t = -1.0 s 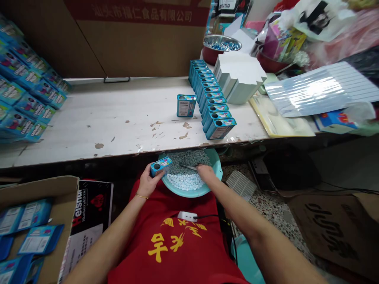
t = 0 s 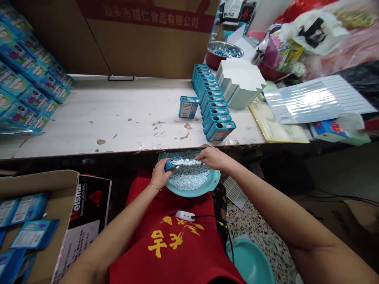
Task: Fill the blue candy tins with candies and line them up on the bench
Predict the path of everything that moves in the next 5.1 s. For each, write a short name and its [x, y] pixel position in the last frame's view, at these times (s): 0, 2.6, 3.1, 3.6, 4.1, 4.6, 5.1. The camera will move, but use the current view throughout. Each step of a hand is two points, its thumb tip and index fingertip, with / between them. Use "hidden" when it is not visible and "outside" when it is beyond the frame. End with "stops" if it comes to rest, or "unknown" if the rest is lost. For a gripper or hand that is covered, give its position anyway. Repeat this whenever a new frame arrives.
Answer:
narrow metal scoop: hidden [182, 170] [190, 170] [188, 163] [198, 165] [184, 175] [185, 176]
blue candy tin: [171, 164] [161, 164] [162, 163] [171, 166] [168, 165] [163, 168] [160, 166]
left hand: [173, 169]/[171, 159] [164, 170]/[159, 163] [165, 169]/[160, 161] [173, 170]/[173, 161] [168, 171]/[166, 162] [160, 174]/[161, 164] [161, 171]/[157, 162]

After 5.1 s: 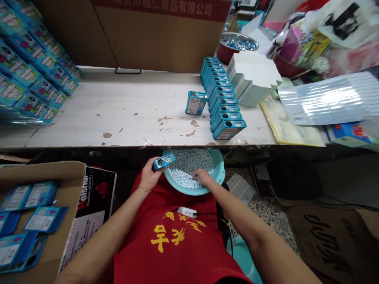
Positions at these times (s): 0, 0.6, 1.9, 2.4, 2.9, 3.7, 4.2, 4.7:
narrow metal scoop: [188, 173] [189, 164] [194, 164] [194, 164] [194, 164] [194, 164] [189, 163] [186, 169]
blue candy tin: [163, 162] [174, 164] [193, 114] [196, 113] stops
blue candy tin: [45, 219] [45, 219] hidden [38, 224] [34, 215] [163, 180] [155, 180] [156, 175]
left hand: [164, 167]/[161, 158] [173, 169]/[173, 159] [124, 152]/[116, 138] [55, 222]/[38, 218] [36, 216]/[30, 209] [154, 194]/[156, 173] [154, 181]/[154, 175] [157, 175]/[155, 170]
right hand: [194, 176]/[190, 176] [202, 165]/[197, 169] [199, 111]/[192, 102] [190, 159]/[180, 150] [192, 179]/[188, 175] [167, 193]/[164, 181] [200, 166]/[199, 167] [195, 174]/[191, 174]

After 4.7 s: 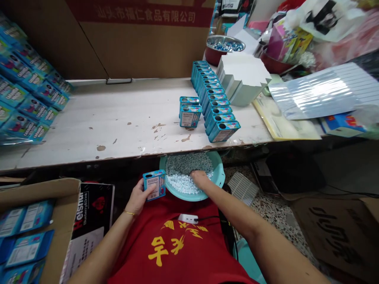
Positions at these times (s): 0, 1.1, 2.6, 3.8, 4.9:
narrow metal scoop: [186, 174] [194, 166] [194, 175] [188, 172] [187, 168]
blue candy tin: [154, 185] [172, 171] [162, 167] [165, 170] [172, 171]
left hand: [155, 185]/[153, 179] [177, 177]/[176, 166] [165, 174]/[161, 166] [165, 177]/[160, 167] [175, 175]/[174, 165]
right hand: [195, 178]/[191, 179] [209, 164]/[203, 168] [206, 177]/[200, 179] [198, 176]/[195, 176] [200, 164]/[195, 167]

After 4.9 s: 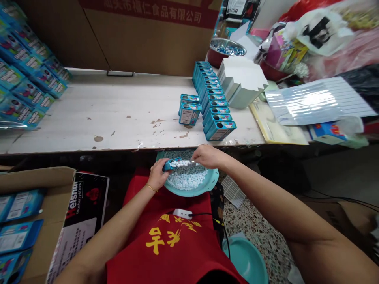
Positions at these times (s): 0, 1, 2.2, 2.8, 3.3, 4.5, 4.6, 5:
narrow metal scoop: [183, 163] [181, 178] [189, 166] [189, 172] [184, 178] [185, 181] [185, 181] [185, 176]
blue candy tin: [169, 166] [160, 165] [170, 165] [166, 162] [187, 120] stops
blue candy tin: [18, 237] [18, 237] [18, 237] [18, 237] [18, 237] outside outside [131, 236]
left hand: [171, 170]/[171, 160] [160, 171]/[156, 163] [168, 170]/[169, 160] [161, 169]/[162, 159] [182, 127]/[178, 118] outside outside [128, 225]/[136, 213]
right hand: [197, 160]/[192, 163] [194, 180]/[187, 179] [199, 165]/[193, 168] [201, 173]/[197, 175] [197, 177]/[191, 179] unknown

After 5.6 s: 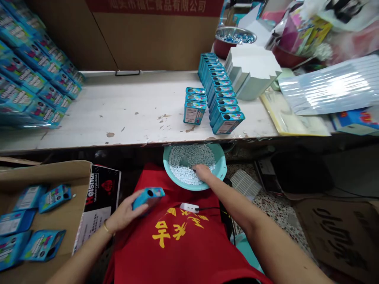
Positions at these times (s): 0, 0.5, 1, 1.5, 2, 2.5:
narrow metal scoop: [187, 165] [198, 160] [195, 156] [199, 156] [189, 168] [197, 156]
blue candy tin: [148, 198] [165, 159] [178, 158] [168, 155] [165, 155] [177, 155]
left hand: [147, 205]/[151, 192] [163, 166]/[163, 157] [180, 164]/[181, 154] [166, 163]/[164, 154] [163, 163]/[161, 155] [175, 161]/[174, 153]
right hand: [197, 172]/[193, 171] [207, 163]/[203, 163] [208, 152]/[205, 155] [210, 158]/[207, 159] [199, 172]/[194, 172] [209, 159]/[203, 161]

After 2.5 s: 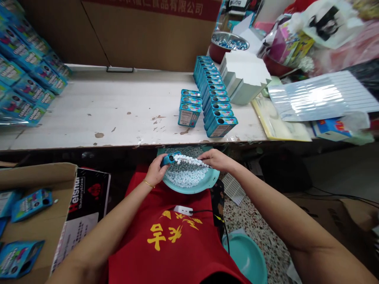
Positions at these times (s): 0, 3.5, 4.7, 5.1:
narrow metal scoop: [191, 160] [185, 163] [185, 172] [190, 175]
blue candy tin: [171, 159] [171, 162] [189, 124] [189, 124]
left hand: [168, 165]/[168, 156] [168, 168]/[170, 159] [161, 133]/[158, 123] outside
right hand: [203, 163]/[196, 165] [198, 163]/[195, 167] [198, 176]/[192, 174] [197, 179]/[196, 179]

